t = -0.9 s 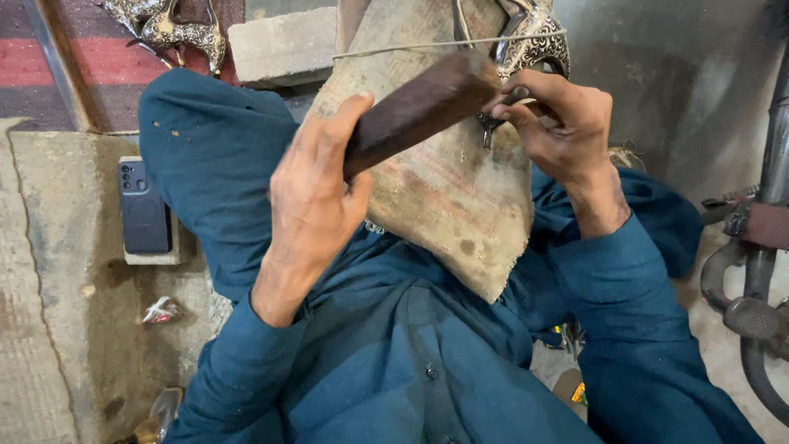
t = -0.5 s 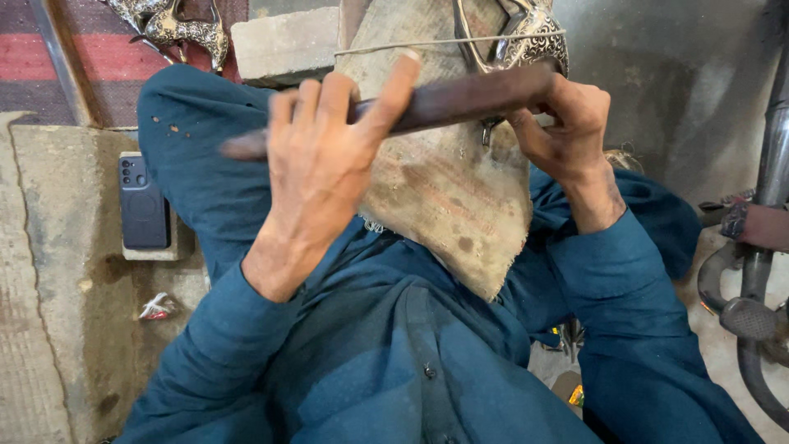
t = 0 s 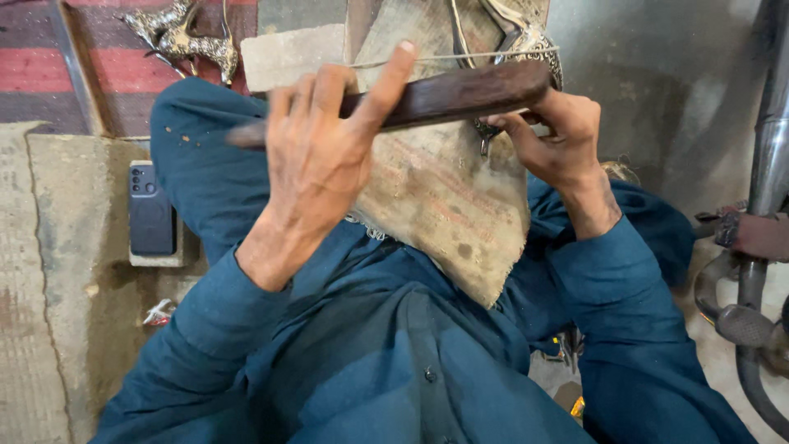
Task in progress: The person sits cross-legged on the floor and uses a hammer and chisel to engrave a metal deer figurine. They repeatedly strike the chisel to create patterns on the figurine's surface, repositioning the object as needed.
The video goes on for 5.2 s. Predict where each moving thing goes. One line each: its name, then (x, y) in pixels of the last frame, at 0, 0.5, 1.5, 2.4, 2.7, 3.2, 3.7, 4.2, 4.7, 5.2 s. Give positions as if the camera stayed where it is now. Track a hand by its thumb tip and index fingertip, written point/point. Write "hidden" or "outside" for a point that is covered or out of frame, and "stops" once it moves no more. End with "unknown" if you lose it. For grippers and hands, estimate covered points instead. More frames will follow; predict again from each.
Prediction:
dark wooden mallet stick: (401, 106) (402, 94) (377, 84) (409, 75) (387, 69) (393, 62) (375, 52) (371, 68) (271, 122) (289, 91)
small metal chisel with red tip: (513, 101) (516, 95) (517, 94) (518, 95) (515, 97) (514, 97) (517, 95) (543, 88) (566, 94) (524, 95)
left hand: (357, 115)/(405, 64) (361, 126)/(393, 45) (350, 95)/(404, 24) (357, 85)/(424, 18) (363, 79)/(420, 5) (368, 74)/outside (353, 53)/outside (330, 94)/(368, 14) (286, 174)/(259, 123) (304, 149)/(274, 95)
right hand: (494, 111)/(498, 98) (507, 103)/(511, 81) (510, 101)/(515, 77) (513, 96)/(517, 73) (507, 98)/(514, 77) (507, 99)/(512, 76) (513, 97)/(518, 70) (547, 83)/(558, 62) (552, 95)/(576, 75) (511, 97)/(523, 77)

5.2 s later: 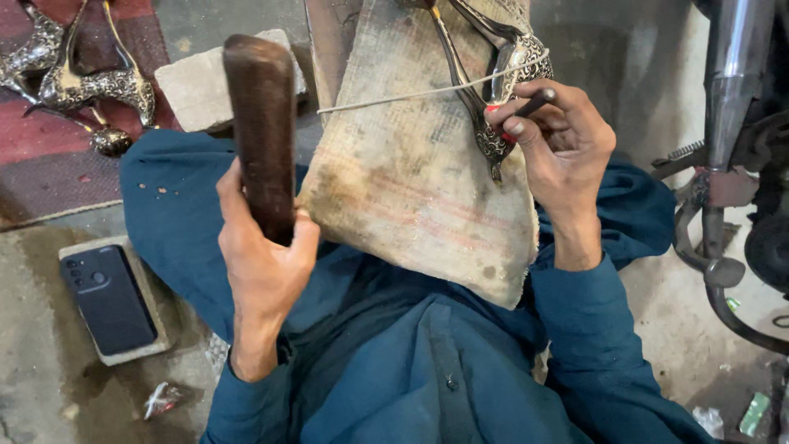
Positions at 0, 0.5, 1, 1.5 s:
dark wooden mallet stick: (266, 148) (401, 135) (347, 120) (372, 119)
small metal chisel with red tip: (526, 111) (529, 98) (532, 86) (529, 106)
left hand: (299, 207)/(251, 158) (356, 173)/(375, 99) (320, 147)/(350, 65) (340, 182)/(334, 79)
right hand: (511, 114)/(523, 93) (505, 113)/(514, 98) (531, 92)/(534, 71) (513, 107)/(525, 89)

